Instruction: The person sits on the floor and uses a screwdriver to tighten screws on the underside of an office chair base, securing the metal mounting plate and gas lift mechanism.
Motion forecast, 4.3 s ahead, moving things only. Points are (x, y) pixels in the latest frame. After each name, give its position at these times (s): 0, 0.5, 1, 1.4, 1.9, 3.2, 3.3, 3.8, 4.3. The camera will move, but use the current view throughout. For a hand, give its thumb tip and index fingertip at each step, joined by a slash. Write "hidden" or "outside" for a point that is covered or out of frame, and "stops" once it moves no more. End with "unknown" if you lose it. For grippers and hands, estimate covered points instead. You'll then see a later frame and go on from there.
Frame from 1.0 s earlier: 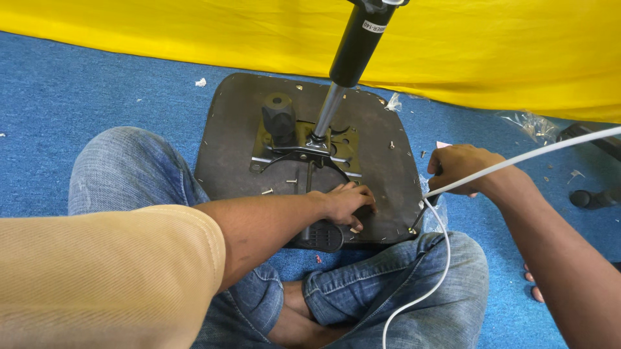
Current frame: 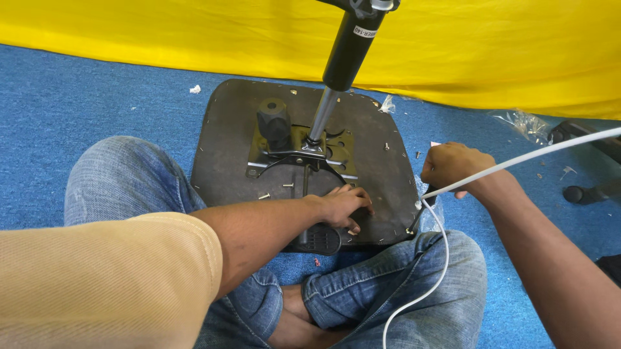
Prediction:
right hand: (428, 173)/(438, 184) (435, 172)/(443, 176) (429, 166)/(439, 168) (427, 170)/(440, 172) (424, 178)/(432, 164) (429, 169)/(452, 188) (431, 173)/(444, 181) (432, 175)/(441, 173) (434, 172)/(452, 185)

